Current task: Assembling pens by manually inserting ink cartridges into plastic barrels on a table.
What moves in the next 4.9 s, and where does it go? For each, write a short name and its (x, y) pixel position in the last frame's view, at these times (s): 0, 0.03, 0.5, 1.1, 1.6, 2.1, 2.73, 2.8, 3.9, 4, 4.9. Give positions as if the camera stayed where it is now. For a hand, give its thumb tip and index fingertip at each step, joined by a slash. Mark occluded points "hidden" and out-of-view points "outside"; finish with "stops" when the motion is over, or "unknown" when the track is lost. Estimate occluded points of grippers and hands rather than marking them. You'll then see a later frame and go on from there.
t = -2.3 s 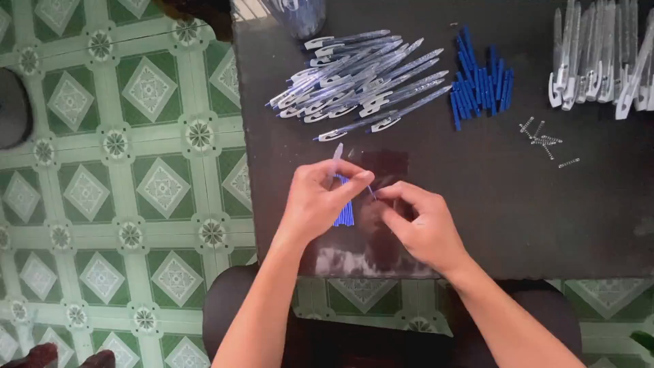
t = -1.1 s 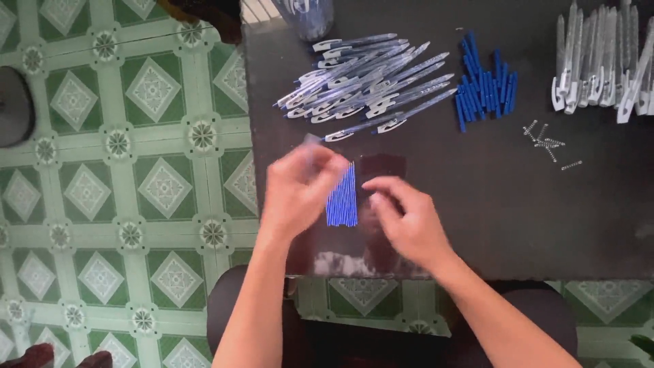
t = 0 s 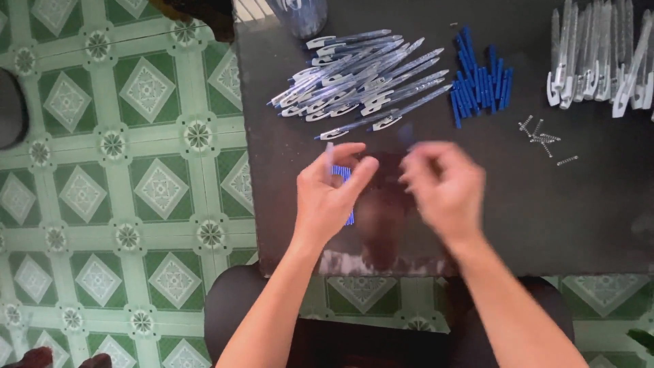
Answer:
clear pen barrel with white clip: (329, 169) (326, 168) (346, 166) outside hidden hidden hidden hidden hidden hidden hidden
clear pen barrel with white clip: (360, 124) (360, 124) (360, 124) (361, 124) (333, 131) (331, 155) (340, 160) (339, 158) (335, 158) (338, 158) (302, 146)
short blue plastic plunger: (408, 138) (427, 126) hidden hidden hidden hidden hidden hidden hidden hidden hidden
left hand: (371, 165)/(363, 149) (365, 160)/(360, 147) (337, 148)/(354, 131) (332, 147)/(338, 133) (338, 156)/(336, 142) (332, 152)/(336, 133) (337, 151)/(342, 144) (334, 149)/(337, 144) (328, 148)/(338, 139) (330, 149)/(340, 140) (291, 138)/(302, 119)
right hand: (411, 156)/(411, 153) (429, 144)/(428, 142) (379, 189)/(372, 182) outside/(646, 129) (383, 188)/(375, 177) (384, 191)/(377, 215) (382, 186)/(379, 211) (380, 187)/(378, 208) (379, 187)/(369, 208) (379, 186)/(372, 207) (372, 198)/(360, 207)

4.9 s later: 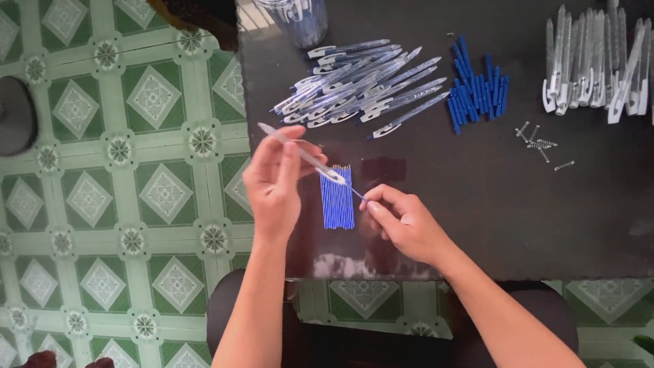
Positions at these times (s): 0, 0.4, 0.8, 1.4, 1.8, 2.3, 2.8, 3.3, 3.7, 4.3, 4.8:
clear pen barrel with white clip: (301, 153) (252, 162) (335, 179) (353, 195) (338, 180) (357, 183) (294, 161) (376, 200) (339, 177) (332, 177) (329, 177)
thin blue ink refill: (355, 191) (356, 185) (366, 180) (375, 196) (361, 179) (355, 194) (352, 196) hidden hidden hidden hidden
short blue plastic plunger: hidden hidden hidden hidden hidden hidden hidden hidden (369, 178) (486, 103) hidden
small metal spring: hidden hidden hidden hidden hidden (480, 131) (480, 131) (480, 131) (480, 131) (480, 131) (495, 144)
left hand: (291, 145)/(302, 127) (238, 145)/(251, 132) (370, 175)/(373, 172) (381, 203)/(377, 198) (368, 182)/(359, 191) (370, 192)/(361, 187) (318, 149)/(319, 151) (390, 210)/(391, 197) (370, 179)/(367, 171) (361, 166)/(366, 166) (359, 166)/(363, 166)
right hand: (371, 204)/(360, 212) (375, 200)/(364, 206) (382, 198)/(367, 200) (387, 193)/(382, 189) (493, 136)/(496, 139) (414, 171)/(417, 173) (360, 211)/(360, 195) (397, 208)/(385, 157) (382, 192)/(379, 182) (486, 112)/(489, 116) (500, 144)/(504, 149)

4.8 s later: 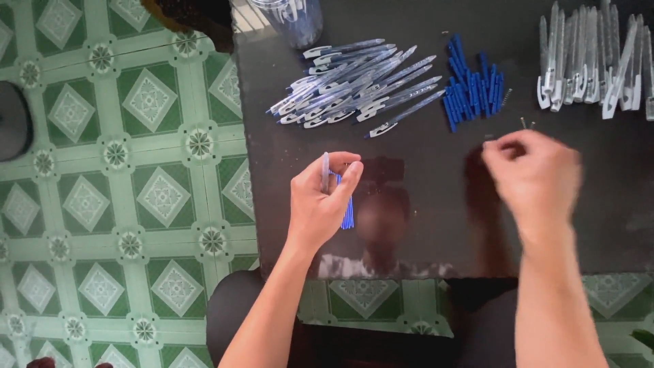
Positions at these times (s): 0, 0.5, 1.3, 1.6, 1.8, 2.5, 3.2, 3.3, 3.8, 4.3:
clear pen barrel with white clip: (326, 176) (327, 176) (322, 176) (341, 180) (349, 179) (346, 170) (620, 31) (620, 15) hidden hidden
clear pen barrel with white clip: (407, 112) (407, 112) (407, 112) (407, 112) (407, 112) (407, 112) (408, 110) (409, 114) (323, 169) (322, 174)
small metal spring: (507, 97) (507, 97) (528, 123) (536, 130) (536, 130) (536, 130) hidden hidden hidden hidden
left hand: (356, 165)/(360, 164) (357, 165)/(360, 165) (354, 165)/(358, 165) (336, 165)/(367, 157) (339, 163)/(363, 144) (339, 162)/(350, 137) (386, 134)/(387, 121) (380, 130)/(382, 127) (338, 190)/(334, 170) (309, 164)/(315, 161)
right hand: (496, 141)/(500, 145) (516, 114)/(515, 96) (530, 122)/(531, 124) (447, 153)/(448, 157) (359, 218)/(359, 204) (369, 203)/(368, 192) (583, 101)/(579, 97) (499, 118)/(490, 122) (359, 206)/(356, 215) (367, 195)/(363, 212)

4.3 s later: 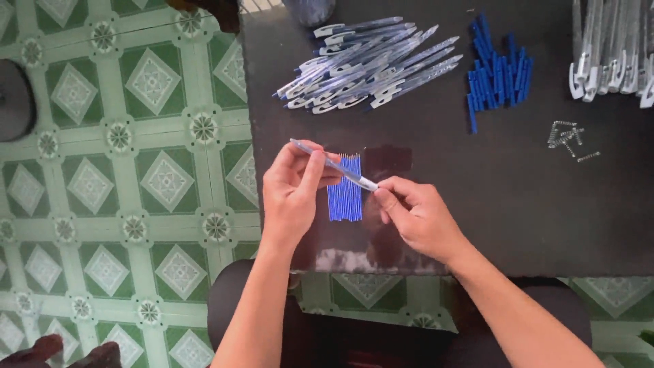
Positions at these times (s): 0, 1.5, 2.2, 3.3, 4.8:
clear pen barrel with white clip: (333, 165) (341, 166) (367, 207) (277, 166) (323, 163)
thin blue ink refill: hidden hidden hidden (375, 176) (365, 189)
short blue plastic plunger: (376, 188) (499, 88) hidden hidden hidden
left hand: (319, 153)/(325, 151) (330, 150)/(334, 157) (379, 204)/(374, 196) (311, 140)/(313, 138) (332, 153)/(347, 162)
right hand: (379, 187)/(373, 206) (501, 103)/(497, 112) (391, 176)/(363, 193) (388, 191)/(385, 191) (498, 143)/(501, 122)

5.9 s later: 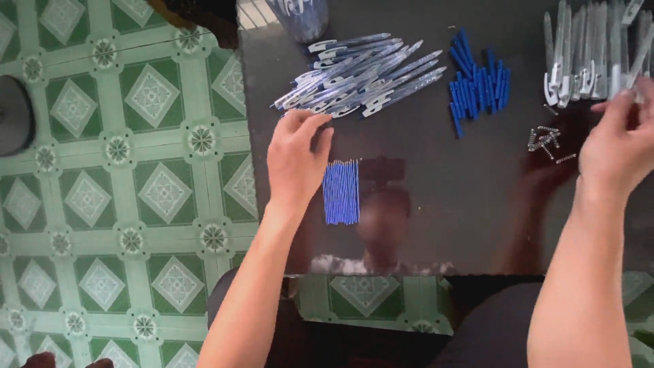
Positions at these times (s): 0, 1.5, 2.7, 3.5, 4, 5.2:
clear pen barrel with white clip: (342, 102) (326, 174) (289, 155) (289, 174) (342, 185) (336, 181)
thin blue ink refill: hidden hidden (354, 183) (374, 182) (375, 186) (368, 181)
left hand: (327, 129)/(329, 120) (308, 160)/(312, 155) (261, 144)/(266, 137) (321, 150)/(324, 151) (376, 190)/(372, 187) (367, 177)/(362, 170)
right hand: (632, 90)/(633, 77) (367, 199)/(363, 211) (373, 191)/(361, 194) (384, 193)/(372, 192) (389, 195)/(386, 175) (379, 197)/(376, 195)

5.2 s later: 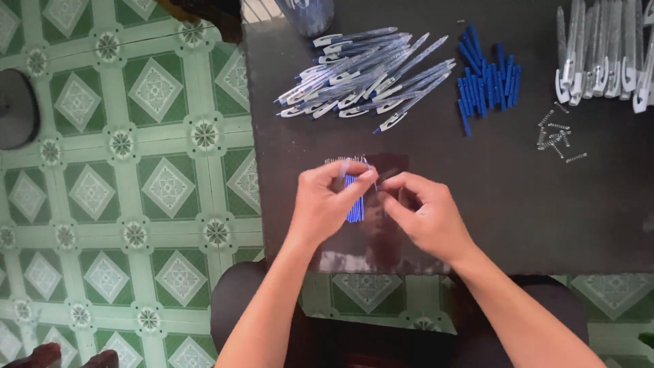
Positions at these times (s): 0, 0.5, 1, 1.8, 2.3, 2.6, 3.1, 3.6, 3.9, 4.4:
clear pen barrel with white clip: (340, 177) (293, 161) (311, 166) (339, 178) (342, 183) (357, 171) outside hidden hidden hidden
clear pen barrel with white clip: (414, 102) (414, 102) (414, 102) (414, 102) (414, 102) (414, 102) (414, 102) (423, 102) (336, 154) (337, 165)
thin blue ink refill: (372, 178) (366, 185) (362, 188) hidden hidden hidden hidden hidden hidden hidden
short blue plastic plunger: hidden hidden hidden (375, 168) (504, 94) hidden hidden hidden hidden hidden
left hand: (371, 174)/(367, 167) (317, 142)/(323, 142) (342, 161)/(345, 156) (372, 173)/(369, 165) (339, 162)/(358, 171) (344, 157)/(364, 153) (382, 154)/(379, 139) (384, 138)/(379, 146) (366, 183)/(356, 169) (324, 151)/(334, 149)
right hand: (383, 194)/(380, 191) (369, 198)/(369, 185) (385, 187)/(374, 175) (390, 178)/(385, 170) (500, 107)/(501, 96) (380, 194)/(372, 189) outside (533, 115)/(522, 113) (379, 188)/(369, 198) (375, 192)/(374, 213)

